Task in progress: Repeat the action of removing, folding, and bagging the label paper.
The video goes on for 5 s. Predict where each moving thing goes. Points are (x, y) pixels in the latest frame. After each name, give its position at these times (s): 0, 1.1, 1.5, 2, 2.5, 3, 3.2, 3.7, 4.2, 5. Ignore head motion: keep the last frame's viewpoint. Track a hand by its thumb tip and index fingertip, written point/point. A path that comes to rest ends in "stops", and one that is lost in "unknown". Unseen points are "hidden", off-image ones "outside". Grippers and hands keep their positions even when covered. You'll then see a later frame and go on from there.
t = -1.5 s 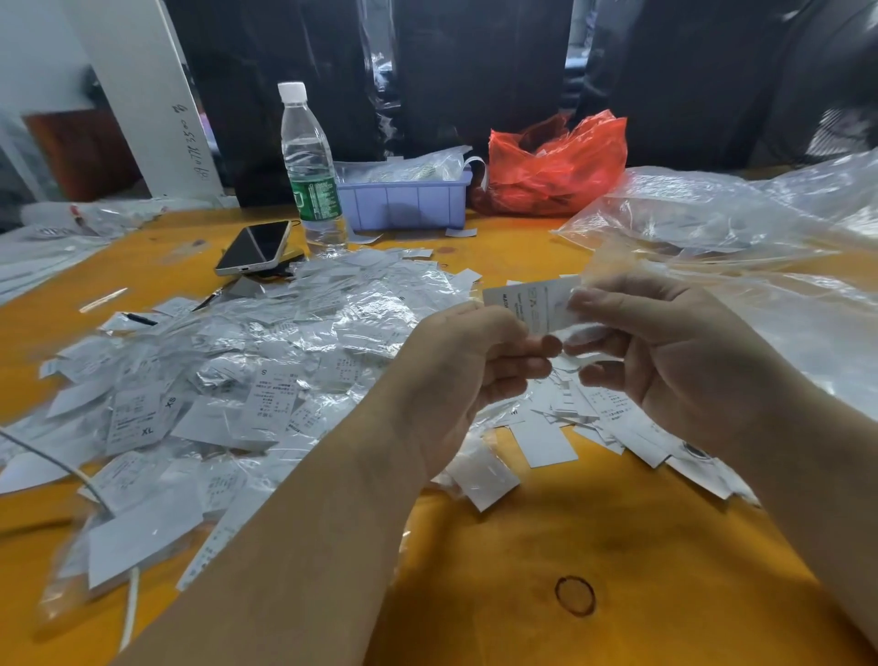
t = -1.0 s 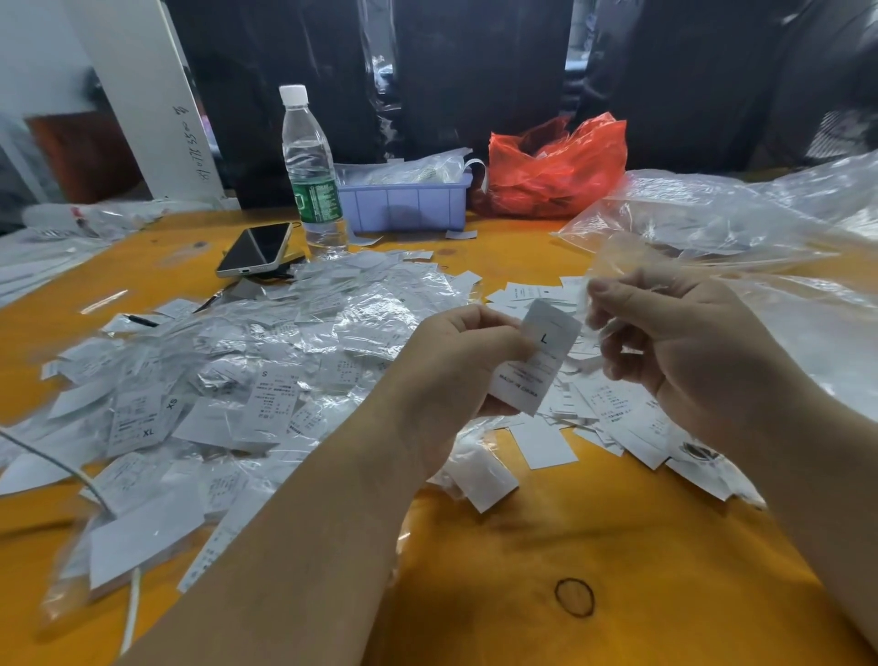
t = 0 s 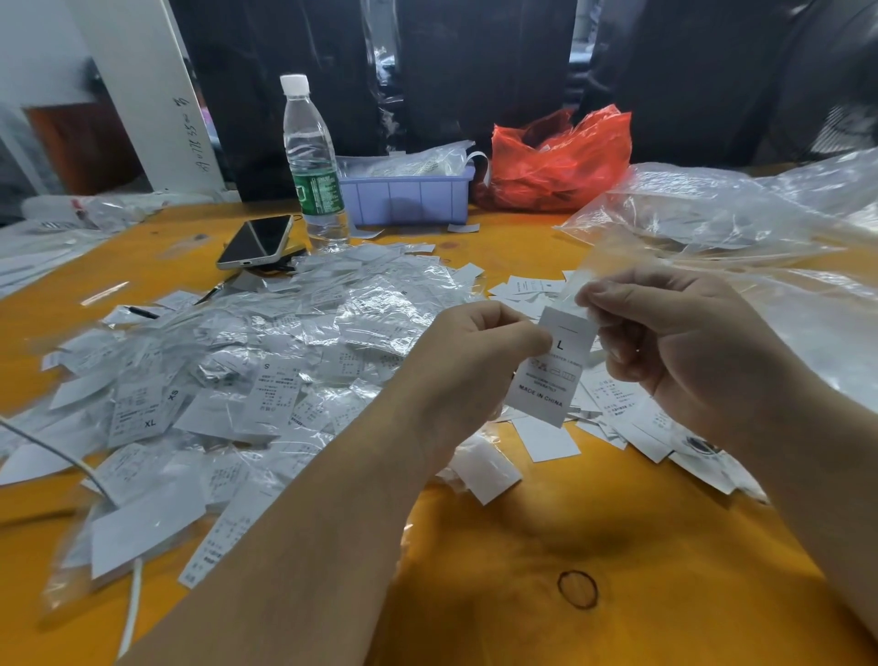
white paper label marked L: (551, 365) (549, 381) (551, 390) (535, 369) (531, 354) (541, 360) (545, 347) (569, 312) (579, 308) hidden
small clear plastic bag: (601, 279) (590, 289) (584, 292) (583, 290) (591, 292) (582, 297) (583, 295) (579, 303) (583, 304) hidden
left hand: (546, 338)/(539, 354) (542, 359)/(546, 368) (556, 373)/(549, 385) (533, 344)/(532, 355) (527, 330)/(527, 341) (546, 334)/(535, 338) (540, 324)/(534, 331) (539, 326)/(523, 307) (528, 330)/(532, 332) (468, 353)/(478, 340)
right hand: (583, 295)/(579, 308) (575, 304)/(575, 323) (580, 314)/(567, 326) (575, 329)/(557, 333) (573, 326)/(574, 334) (556, 338)/(548, 352) (560, 329)/(552, 344) (553, 329)/(546, 330) (552, 335)/(543, 331) (523, 435)/(515, 391)

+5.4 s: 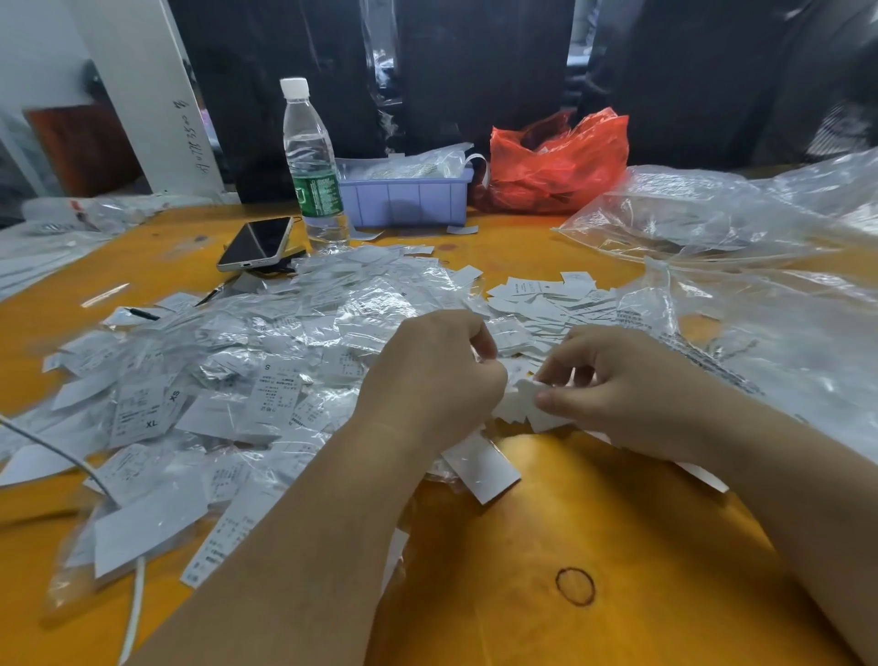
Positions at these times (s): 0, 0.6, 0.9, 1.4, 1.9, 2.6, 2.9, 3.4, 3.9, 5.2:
white paper label marked S: (543, 405) (556, 324) (548, 350) (548, 355) (574, 346) (641, 371) (639, 375) (627, 375) (628, 377) hidden
left hand: (490, 355)/(502, 352) (528, 317)/(532, 325) (538, 324)/(540, 337) (544, 336)/(544, 338) (568, 351)/(586, 365) (624, 380)/(610, 420) (618, 379)/(607, 419) (611, 382)/(595, 420) (612, 383)/(595, 422) (488, 267)/(530, 328)
right hand: (528, 389)/(529, 395) (571, 326)/(550, 333) (558, 366)/(533, 352) (547, 358)/(545, 365) (647, 332)/(593, 320) (701, 404)/(688, 381) (703, 401)/(691, 355) (704, 404)/(683, 367) (689, 402)/(671, 353) (544, 306)/(543, 281)

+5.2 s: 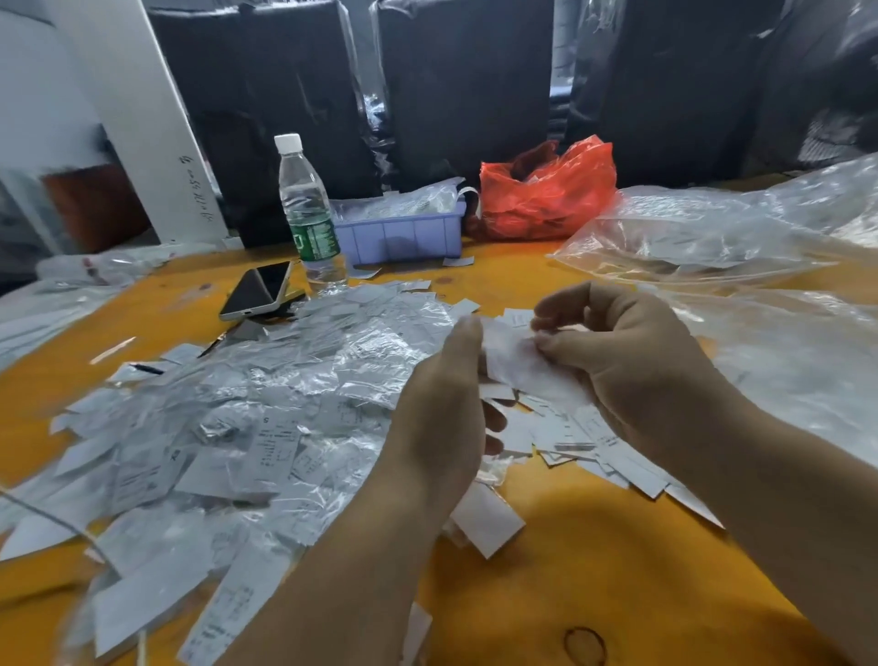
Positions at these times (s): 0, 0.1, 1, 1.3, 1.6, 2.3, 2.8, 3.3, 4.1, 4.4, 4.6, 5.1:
white paper label marked S: hidden hidden hidden hidden hidden hidden hidden (533, 372) (553, 406) (552, 409) (555, 412) (561, 419)
small clear plastic bag: (528, 361) (536, 367) (520, 337) (531, 342) (526, 352) (526, 364) (535, 345) (570, 302) (565, 315) (569, 310) (570, 313) (573, 319)
left hand: (475, 313)/(522, 370) (504, 314)/(529, 372) (527, 340)/(502, 376) (534, 338)/(509, 373) (513, 334)/(510, 367) (514, 339)/(513, 374) (507, 352)/(531, 357) (530, 363)/(563, 371) (552, 378)/(572, 414) (551, 382)/(573, 417) (555, 384)/(578, 425) (562, 392)/(587, 444)
right hand: (535, 345)/(532, 322) (550, 339)/(545, 320) (535, 347)/(505, 345) (540, 337)/(554, 345) (585, 344)/(617, 327) (526, 389)/(537, 396) (546, 368)/(557, 370) (563, 326)/(572, 329) (553, 335)/(573, 347) (555, 328)/(581, 348) (554, 323)/(589, 351) (550, 320)/(587, 354)

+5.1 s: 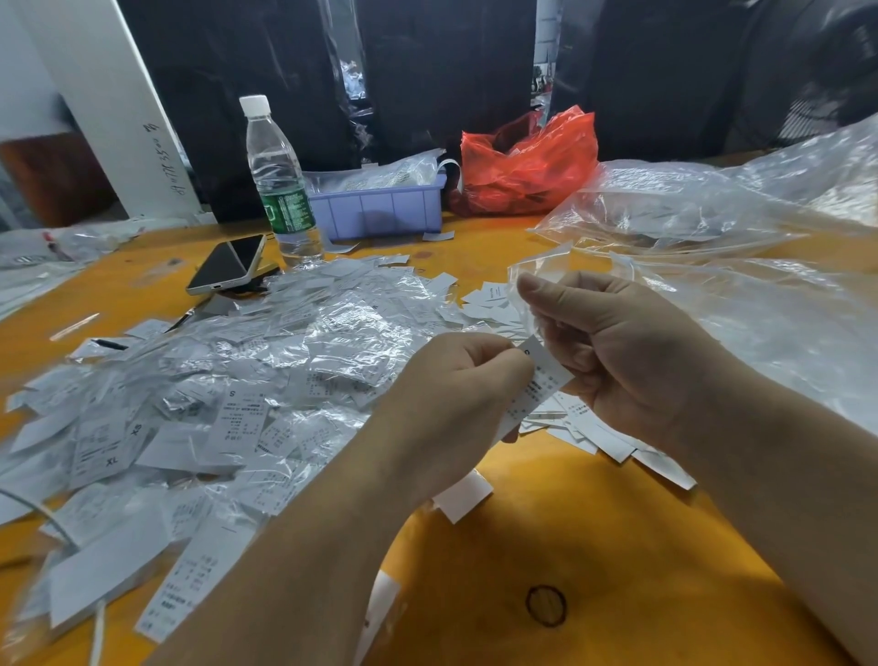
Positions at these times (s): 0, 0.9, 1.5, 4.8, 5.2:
white paper label marked S: (528, 383) (495, 357) (481, 352) (483, 377) (472, 368)
small clear plastic bag: (542, 282) (530, 292) (525, 289) (531, 296) (522, 294)
left hand: (529, 356)/(553, 408) (491, 330)/(517, 376) (471, 324)/(517, 341) (500, 355)/(474, 390) (480, 356)/(466, 382)
right hand: (518, 282)/(557, 318) (504, 323)/(513, 324) (505, 328)/(508, 334) (511, 311)/(527, 344) (508, 334)/(536, 352)

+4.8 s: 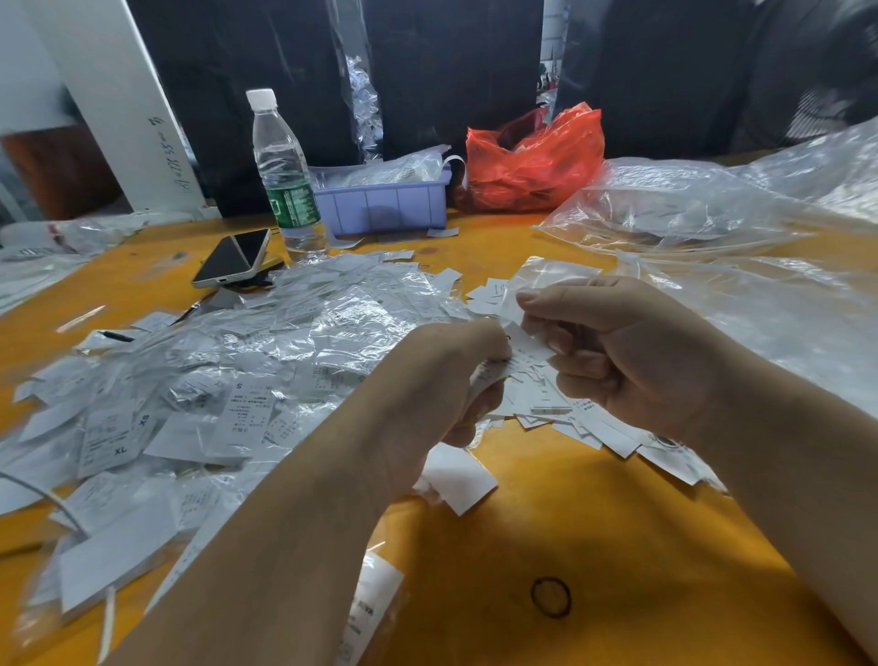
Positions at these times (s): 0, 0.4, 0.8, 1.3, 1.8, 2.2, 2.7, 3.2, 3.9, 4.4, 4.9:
white paper label marked S: (490, 371) (479, 362) (485, 341) (501, 313) (527, 298) (546, 297) (541, 306) (521, 285) hidden hidden hidden
small clear plastic bag: (539, 291) (531, 289) (532, 287) (548, 269) (541, 284) (549, 292) (545, 300) (524, 282) hidden hidden hidden
white paper label marked M: (505, 398) (505, 398) (505, 398) (505, 398) (505, 398) (505, 398) (505, 398) (505, 398) (505, 398) (487, 399) (455, 309)
left hand: (507, 350)/(482, 384) (487, 350)/(473, 376) (478, 329)/(487, 363) (474, 333)/(498, 343) (490, 317)/(499, 332) (488, 316)/(495, 331) (479, 324)/(494, 324) (484, 314)/(501, 321) (421, 333)/(416, 329) (444, 354)/(458, 351) (480, 317)/(493, 321)
right hand: (519, 306)/(535, 339) (516, 328)/(543, 346) (506, 337)/(532, 352) (522, 306)/(542, 323) (513, 318)/(506, 326) (507, 327)/(503, 330) (500, 334)/(495, 333) (496, 333)/(487, 339) (505, 373)/(500, 367) (485, 380)/(489, 399) (479, 346)/(476, 356)

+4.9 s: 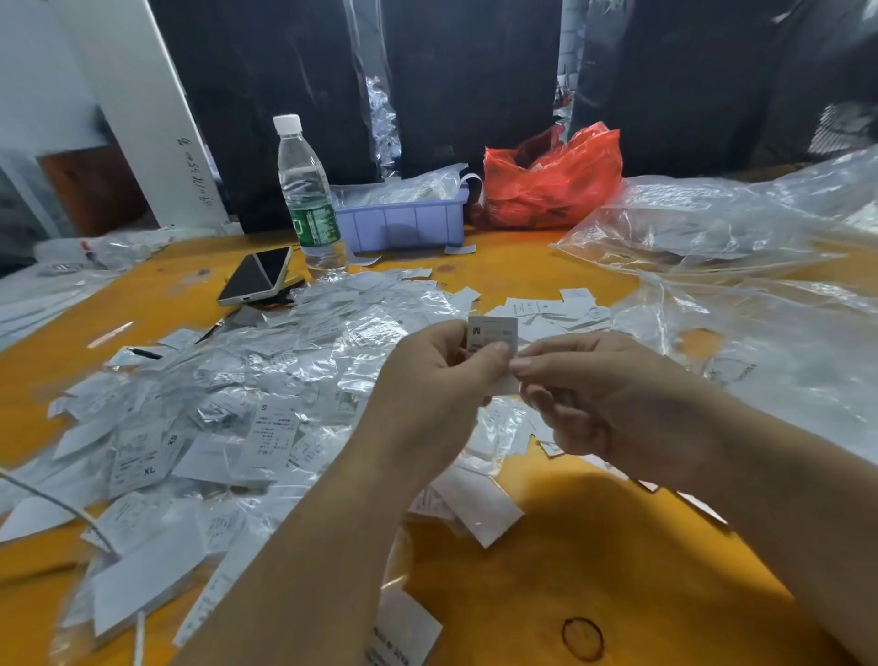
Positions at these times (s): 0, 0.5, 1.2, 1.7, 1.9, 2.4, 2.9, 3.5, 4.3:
white paper label marked M: (492, 353) (501, 352) (499, 356) (498, 359) (526, 375) (533, 385) (524, 383) (503, 368) (523, 345)
small clear plastic bag: hidden (542, 387) (512, 363) (566, 300) (568, 289) (563, 317) (552, 312) (545, 313) (540, 326)
left hand: (504, 344)/(517, 348) (510, 369)/(540, 376) (502, 319)/(502, 357) (510, 350)/(499, 297) (538, 367)/(521, 303) (551, 376)/(529, 305) (540, 378)/(521, 314) (523, 357)/(499, 311) (515, 365)/(490, 317)
right hand: (503, 373)/(500, 383) (551, 291)/(469, 352) (523, 400)/(522, 405) (563, 312)/(574, 319) (562, 318)/(567, 320) (550, 323)/(571, 337) (550, 341)/(566, 348) (543, 360)/(542, 355) (524, 365)/(542, 367)

